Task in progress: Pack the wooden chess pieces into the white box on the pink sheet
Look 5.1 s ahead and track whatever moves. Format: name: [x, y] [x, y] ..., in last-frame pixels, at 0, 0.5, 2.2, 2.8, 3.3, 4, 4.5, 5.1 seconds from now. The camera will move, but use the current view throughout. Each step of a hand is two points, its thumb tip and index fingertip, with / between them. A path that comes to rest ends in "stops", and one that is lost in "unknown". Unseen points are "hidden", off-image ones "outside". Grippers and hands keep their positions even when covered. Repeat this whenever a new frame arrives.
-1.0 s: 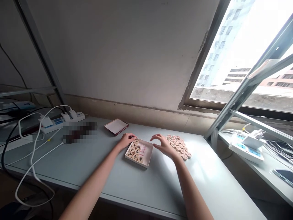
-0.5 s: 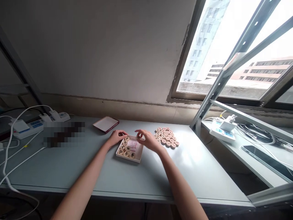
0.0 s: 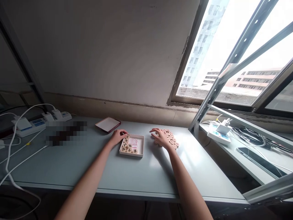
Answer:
white square box: [132, 145] [131, 148] [132, 147] [129, 149] [130, 146] [130, 147] [130, 152] [130, 152]
right hand: [152, 134]/[149, 133] [130, 149]/[127, 146] [154, 131]/[154, 131] [129, 153]/[128, 147] [147, 132]/[148, 132] [143, 137]/[139, 137] [128, 143]/[126, 139] [153, 128]/[155, 129]

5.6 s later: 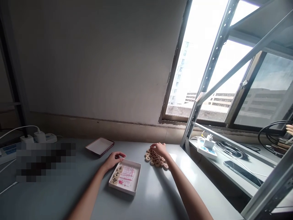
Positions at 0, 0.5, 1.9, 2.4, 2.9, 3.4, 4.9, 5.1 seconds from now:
folded pink printed sheet: [126, 175] [126, 175] [126, 175] [126, 175] [126, 175] [126, 175] [143, 186] [146, 187]
left hand: [125, 158]/[125, 157] [124, 158]/[125, 157] [123, 155]/[124, 161] [123, 163]/[123, 162] [122, 164]/[124, 162] [123, 163]/[124, 161] [122, 161]/[123, 159] [123, 160]/[123, 160]
right hand: [151, 147]/[151, 148] [141, 156]/[138, 150] [120, 180]/[116, 172] [140, 155]/[139, 155] [113, 181]/[108, 181] [116, 188]/[110, 186] [153, 174]/[149, 171] [155, 180]/[151, 172]

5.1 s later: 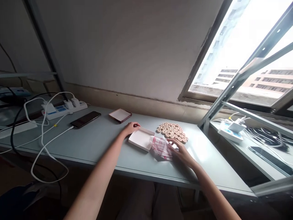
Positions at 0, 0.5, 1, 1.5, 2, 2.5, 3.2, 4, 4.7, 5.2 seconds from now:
white square box: [141, 139] [141, 138] [141, 138] [141, 138] [141, 138] [143, 142] [144, 142] [149, 146] stops
folded pink printed sheet: [161, 148] [169, 147] [188, 152] [167, 157] [156, 139] [145, 141] [151, 143] stops
round wooden chess piece: hidden hidden hidden hidden hidden hidden [162, 128] [147, 133] hidden hidden
left hand: [140, 127]/[140, 128] [138, 123]/[139, 124] [137, 122]/[138, 124] [139, 123]/[140, 126] [138, 124]/[139, 127] [140, 126]/[141, 128] [142, 137]/[144, 130] [148, 132]/[146, 135] [148, 134]/[147, 133] [149, 133]/[148, 133]
right hand: [168, 146]/[165, 140] [174, 147]/[169, 138] [192, 148]/[188, 140] [163, 151]/[160, 142] [154, 135]/[153, 135] [145, 138]/[141, 135] [162, 134]/[158, 129] [147, 138]/[147, 136] [162, 128]/[162, 127] [160, 127]/[160, 126]

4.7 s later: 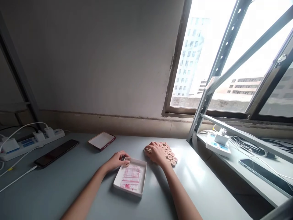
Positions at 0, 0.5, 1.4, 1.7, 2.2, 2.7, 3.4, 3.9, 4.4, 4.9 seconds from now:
round wooden chess piece: [148, 150] [145, 150] hidden hidden hidden hidden hidden [130, 163] stops
round wooden chess piece: hidden hidden [150, 153] [136, 165] hidden hidden hidden [135, 163] stops
round wooden chess piece: hidden hidden hidden hidden hidden [148, 162] [141, 163] stops
round wooden chess piece: hidden hidden hidden hidden hidden hidden hidden hidden [160, 168] [138, 172]
left hand: [130, 163]/[130, 160] [131, 161]/[131, 160] [132, 163]/[131, 161] [131, 162]/[131, 160] [136, 162]/[133, 160] [136, 162]/[133, 161] [136, 162]/[132, 161] [133, 157]/[132, 159] [129, 160]/[129, 156] [124, 152]/[123, 154]
right hand: [147, 151]/[147, 150] [142, 152]/[143, 150] [147, 154]/[147, 155] [136, 165]/[135, 164] [141, 157]/[141, 153] [145, 165]/[146, 162] [138, 163]/[139, 163] [141, 162]/[142, 164] [164, 169]/[157, 164] [137, 173]/[136, 171]

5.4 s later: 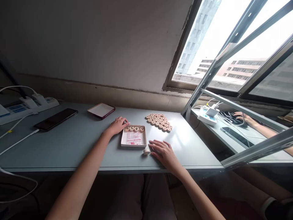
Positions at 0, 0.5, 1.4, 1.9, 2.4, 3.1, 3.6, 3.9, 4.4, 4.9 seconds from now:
round wooden chess piece: [146, 152] hidden hidden [133, 136] [131, 122] [128, 131] stops
left hand: [129, 123]/[127, 124] [128, 121]/[126, 122] [131, 123]/[130, 125] [130, 124]/[130, 126] [128, 121]/[129, 125] [129, 120]/[130, 115] [129, 121]/[129, 113] [130, 122]/[130, 114] [123, 124]/[130, 117] [124, 124]/[129, 118]
right hand: [153, 150]/[149, 142] [126, 205]/[121, 192] [143, 187]/[137, 188] [128, 141]/[123, 136] [132, 123]/[127, 116] [130, 131]/[129, 133] [129, 131]/[129, 132] [148, 118]/[148, 114] [148, 121]/[147, 119] [145, 121]/[144, 121]

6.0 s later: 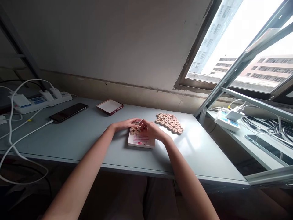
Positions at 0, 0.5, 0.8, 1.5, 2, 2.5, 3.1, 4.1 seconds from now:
round wooden chess piece: hidden [158, 120] [148, 127] [142, 129] stops
round wooden chess piece: hidden hidden hidden [163, 121] [162, 130] [149, 129] [148, 129] hidden
round wooden chess piece: hidden hidden hidden hidden hidden hidden [163, 124] [132, 132]
left hand: [139, 126]/[144, 120] [141, 133]/[146, 124] [140, 132]/[146, 124] [138, 124]/[137, 123] [135, 121]/[134, 122] [142, 123]/[141, 113] [132, 117]/[129, 119] [134, 122]/[133, 123]
right hand: [142, 131]/[139, 128] [158, 121]/[156, 119] [148, 129]/[146, 126] [158, 123]/[157, 119] [160, 128]/[161, 127] [148, 129]/[148, 129] [163, 125]/[161, 120] [144, 128]/[144, 126]

